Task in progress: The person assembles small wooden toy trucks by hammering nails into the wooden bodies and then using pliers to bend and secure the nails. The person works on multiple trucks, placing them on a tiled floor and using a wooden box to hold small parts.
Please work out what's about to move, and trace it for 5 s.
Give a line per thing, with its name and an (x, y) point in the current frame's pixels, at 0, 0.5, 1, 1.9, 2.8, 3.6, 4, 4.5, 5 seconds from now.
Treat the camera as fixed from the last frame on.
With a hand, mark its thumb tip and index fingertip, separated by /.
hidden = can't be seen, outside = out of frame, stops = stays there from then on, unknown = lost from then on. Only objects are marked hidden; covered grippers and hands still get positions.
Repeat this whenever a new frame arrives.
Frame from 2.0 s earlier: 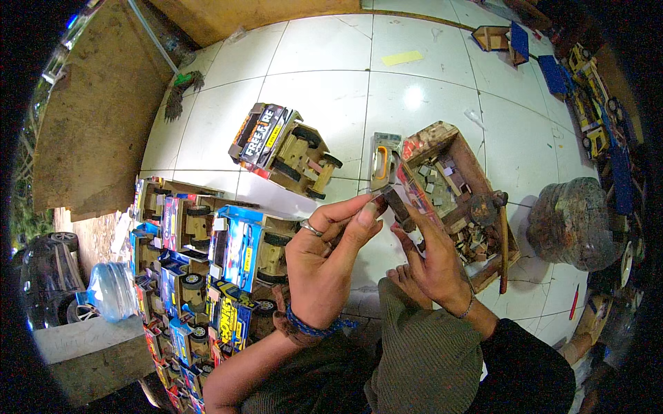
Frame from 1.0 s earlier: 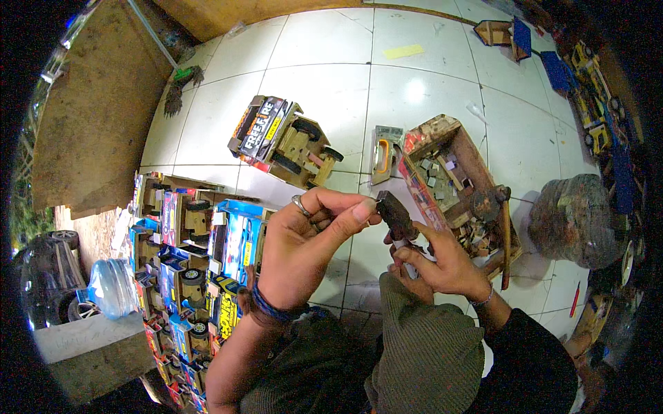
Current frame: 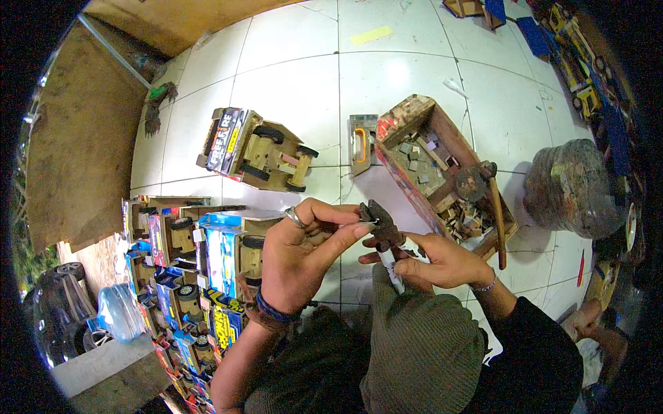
pliers with white handles: (390, 240) (391, 222) (391, 223) (420, 218) (420, 225) (420, 227) (427, 226) (437, 219) (431, 221)
small wooden tab with nail: (365, 220) (384, 210) (378, 196) (396, 196) (394, 205) (394, 204) (405, 198) (422, 189) (418, 186)
left hand: (358, 230)/(353, 221) (379, 219)/(369, 211) (373, 203)/(366, 197) (390, 200)/(385, 193) (391, 207)/(385, 203) (392, 208)/(385, 206) (403, 203)/(397, 200) (419, 191)/(414, 189) (416, 188)/(411, 187)
right hand: (395, 269)/(377, 244) (397, 242)/(381, 224) (392, 260)/(388, 236) (424, 245)/(413, 235) (425, 250)/(416, 241) (420, 254)/(415, 249) (428, 264)/(416, 261) (435, 247)/(428, 255) (433, 252)/(425, 253)

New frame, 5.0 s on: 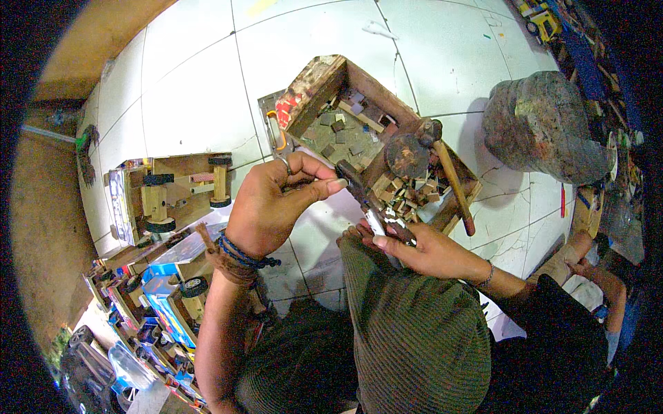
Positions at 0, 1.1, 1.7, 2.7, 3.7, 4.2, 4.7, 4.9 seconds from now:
pliers with white handles: (371, 204) (370, 206) (384, 198) (383, 204) (382, 205) (395, 196) (383, 197) (402, 220)
small wooden tab with nail: (337, 180) (336, 181) (353, 169) (336, 178) (332, 175) (356, 177) (316, 166) (298, 171)
left hand: (334, 185)/(329, 183) (334, 187)/(327, 186) (353, 174)/(346, 172) (346, 189)/(340, 181) (344, 184)/(338, 176) (362, 182)/(355, 174) (330, 173)/(322, 158) (303, 174)/(294, 159)
right hand: (379, 244)/(374, 239) (379, 244)/(374, 251) (376, 242)/(375, 238) (382, 254)/(382, 239) (386, 249)/(392, 262) (386, 238)/(387, 220) (392, 234)/(387, 213) (407, 247)/(411, 219)

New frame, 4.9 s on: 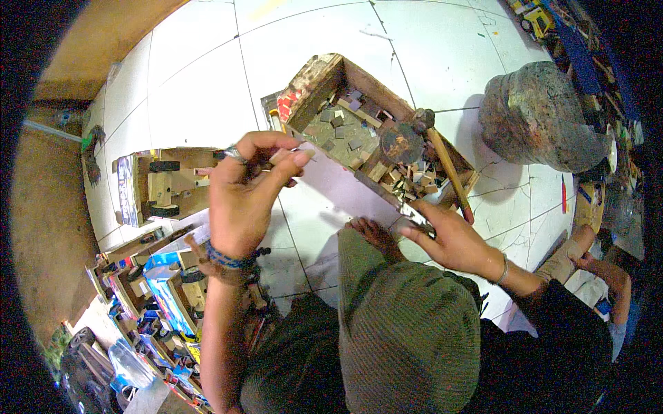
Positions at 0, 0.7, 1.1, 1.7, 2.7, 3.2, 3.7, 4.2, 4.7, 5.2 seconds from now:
pliers with white handles: (399, 207) (418, 189) (425, 190) stops
hammer with wooden handle: (443, 157) (443, 157) (438, 146) (505, 64) (154, 391) (160, 390) stops
small wooden tab with nail: (296, 155) hidden hidden (109, 372) (160, 363) (157, 358) (158, 360) hidden hidden hidden
left hand: (301, 157)/(293, 144) (162, 339)/(149, 325) (123, 347)/(93, 321) (109, 379)/(106, 368) (160, 368)/(160, 360) (159, 364)/(160, 356) stops
right hand: (405, 235)/(409, 208) (408, 208)/(439, 168) (437, 168)/(452, 151) (494, 68)/(494, 64) (166, 391)/(156, 378) (171, 389)/(165, 376) (167, 388)/(159, 378) (168, 381)/(157, 374) (167, 371)/(155, 382) (168, 371)/(156, 384)

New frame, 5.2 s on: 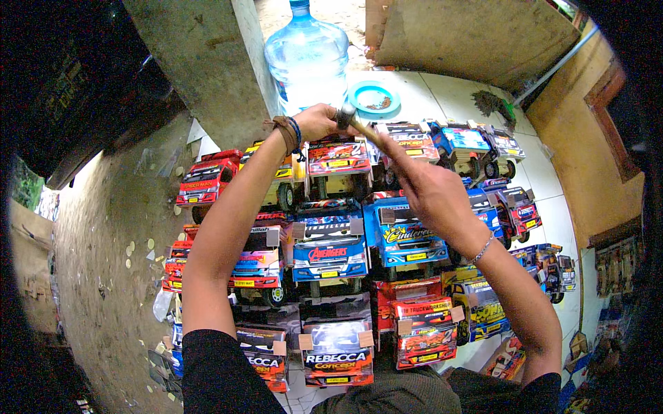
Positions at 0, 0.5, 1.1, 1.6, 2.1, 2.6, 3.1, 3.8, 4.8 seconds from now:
hammer with wooden handle: (377, 141) (379, 143) (626, 292) outside outside outside outside (585, 355) (534, 353)
small wooden tab with nail: hidden hidden hidden hidden hidden hidden outside (548, 328) (313, 138)
left hand: (351, 132)/(354, 134) (346, 129)/(347, 133) (329, 122)/(333, 119) (315, 122)/(319, 109) (306, 112)/(306, 97) (357, 135)/(345, 112) (531, 239)/(524, 207) (548, 337)/(552, 313) (316, 133)/(313, 133)
right hand: (404, 180)/(387, 136) (401, 177)/(386, 137) (633, 275)/(634, 251) (536, 396)/(532, 402) (473, 412)/(473, 413) (474, 412)/(473, 412) outside (574, 344)/(586, 324) (569, 320)/(558, 310)

